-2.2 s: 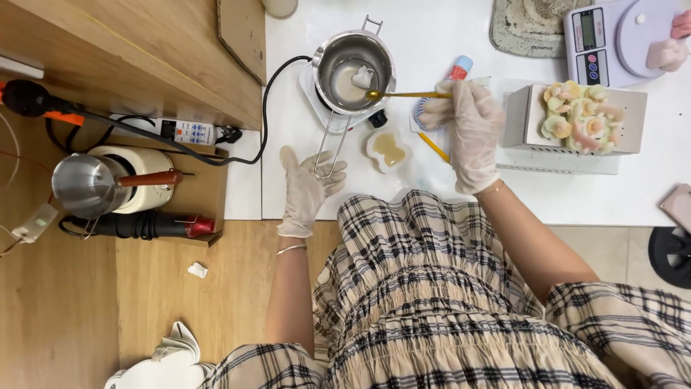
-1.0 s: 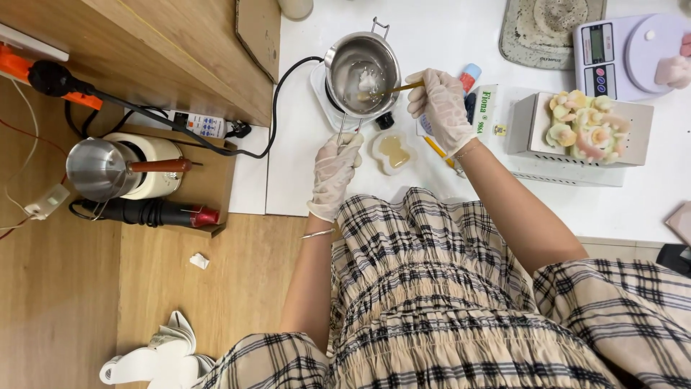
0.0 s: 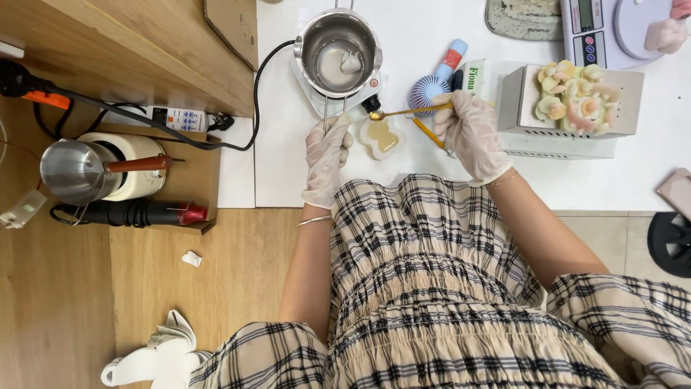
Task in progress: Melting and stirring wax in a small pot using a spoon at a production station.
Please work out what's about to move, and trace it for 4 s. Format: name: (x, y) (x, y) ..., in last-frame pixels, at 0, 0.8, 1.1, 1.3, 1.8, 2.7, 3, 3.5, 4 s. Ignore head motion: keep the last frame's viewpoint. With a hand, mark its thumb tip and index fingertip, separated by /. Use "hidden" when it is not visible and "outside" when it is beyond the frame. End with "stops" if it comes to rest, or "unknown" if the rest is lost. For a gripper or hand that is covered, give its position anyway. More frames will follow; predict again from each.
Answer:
long gold spoon: (413, 110) (408, 118) (406, 119) (407, 118) (381, 64) (409, 86) (414, 121) (408, 121) (405, 119)
right hand: (457, 90)/(437, 103) (446, 98)/(429, 110) (449, 95)/(433, 109) (458, 91)/(442, 107) (413, 41)/(395, 55) (457, 66)/(439, 77) (459, 100)/(439, 114) (450, 102)/(432, 115) (437, 103)/(431, 110)

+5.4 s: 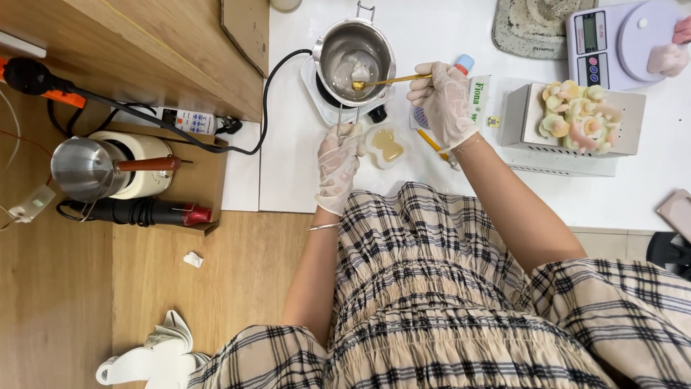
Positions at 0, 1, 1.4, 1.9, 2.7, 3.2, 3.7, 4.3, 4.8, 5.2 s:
long gold spoon: (395, 80) (416, 128) (412, 127) (411, 123) (390, 75) (394, 76) (422, 114) (404, 127) (400, 123) (416, 81)
right hand: (439, 60)/(421, 71) (453, 110)/(438, 120) (454, 107)/(442, 118) (437, 106)/(432, 114) (424, 52)/(409, 62) (440, 52)/(421, 64) (467, 92)/(448, 104) (437, 102)/(424, 115) (424, 96)/(416, 109) (464, 54)/(443, 67)

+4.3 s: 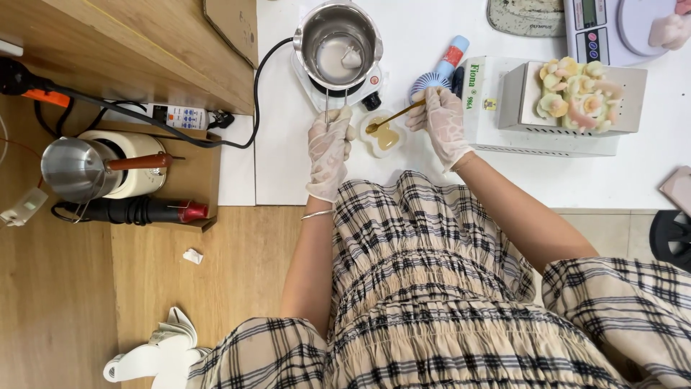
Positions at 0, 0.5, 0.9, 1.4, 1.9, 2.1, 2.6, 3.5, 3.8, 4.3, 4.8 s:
long gold spoon: (398, 113) (394, 110) (408, 65) (379, 59) (384, 59) (399, 70) (402, 121) (398, 106) (416, 49) (377, 55) (384, 58)
right hand: (431, 87)/(419, 100) (417, 81)/(409, 94) (456, 34)/(435, 49) (414, 30)/(398, 45) (431, 29)/(410, 45) (451, 39)/(427, 55) (441, 95)/(425, 108) (437, 66)/(423, 84) (476, 11)/(447, 29) (410, 21)/(394, 40) (430, 25)/(408, 43)

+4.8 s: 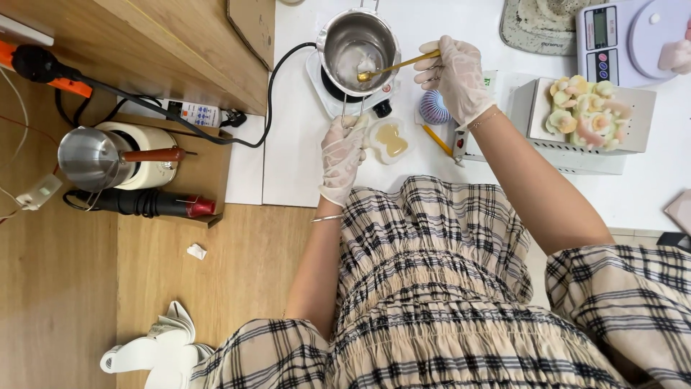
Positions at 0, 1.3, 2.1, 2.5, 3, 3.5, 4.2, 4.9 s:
long gold spoon: (401, 65) (407, 118) (407, 56) (393, 56) (397, 61) (401, 60) (425, 116) (410, 113)
left hand: (363, 121)/(361, 125) (291, 138)/(313, 141) (282, 152)/(303, 156) (339, 137)/(336, 140) (371, 136)/(364, 138) (373, 138)/(362, 139) (332, 124)/(353, 140) (290, 144)/(317, 156)
right hand: (448, 35)/(425, 51) (437, 86)/(422, 103) (451, 27)/(428, 43) (429, 21)/(411, 38) (433, 20)/(417, 41) (448, 26)/(425, 45) (464, 84)/(449, 101) (442, 80)/(428, 99)

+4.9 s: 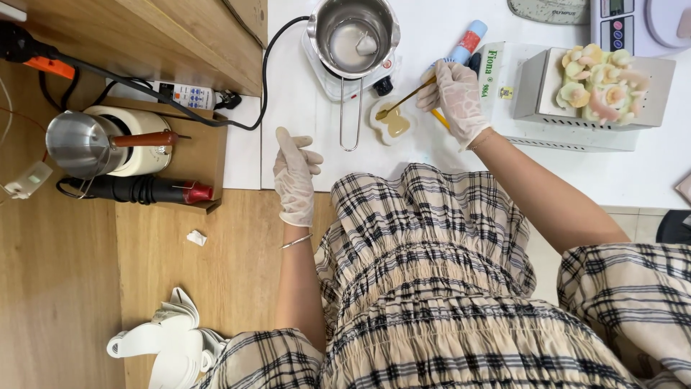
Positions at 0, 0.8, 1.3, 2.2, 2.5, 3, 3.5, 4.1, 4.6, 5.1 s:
long gold spoon: (408, 96) (420, 36) (408, 38) (435, 39) (440, 84) (425, 103) (428, 98) (386, 54) (379, 46) (379, 46)
left hand: (281, 131)/(310, 143) (365, 114)/(356, 116) (373, 127)/(365, 129) (372, 123)/(364, 124) (370, 117)/(365, 123) (332, 119)/(338, 125) (324, 128)/(337, 134) (343, 120)/(352, 128) (355, 130)/(362, 135) (333, 142)/(345, 146)
right hand: (442, 60)/(427, 81) outside/(448, 17) outside/(427, 16) outside/(466, 19) (493, 44)/(470, 64) (469, 71)/(453, 88) (472, 62)/(455, 84) (421, 31)/(406, 42) (391, 87)/(395, 87) (403, 92)/(391, 89)

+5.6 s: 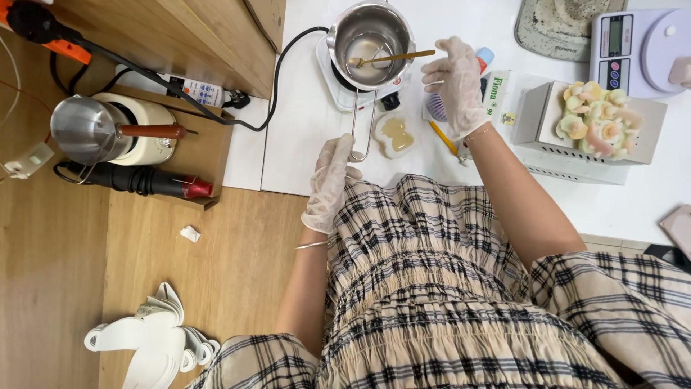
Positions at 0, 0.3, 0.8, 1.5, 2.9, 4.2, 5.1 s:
long gold spoon: (393, 57) (386, 55) (413, 58) (417, 67) (427, 120) (440, 65) (413, 58)
left hand: (346, 140)/(350, 144) (370, 125)/(371, 130) (374, 129)/(375, 131) (378, 128)/(378, 140) (300, 134)/(327, 137) (339, 128)/(343, 134) (380, 136)/(377, 138)
right hand: (451, 44)/(441, 46) (416, 39)/(417, 42) (448, 36)/(430, 46) (462, 47)/(442, 56) (468, 107)/(454, 115) (485, 58)/(465, 59) (451, 42)/(435, 47)

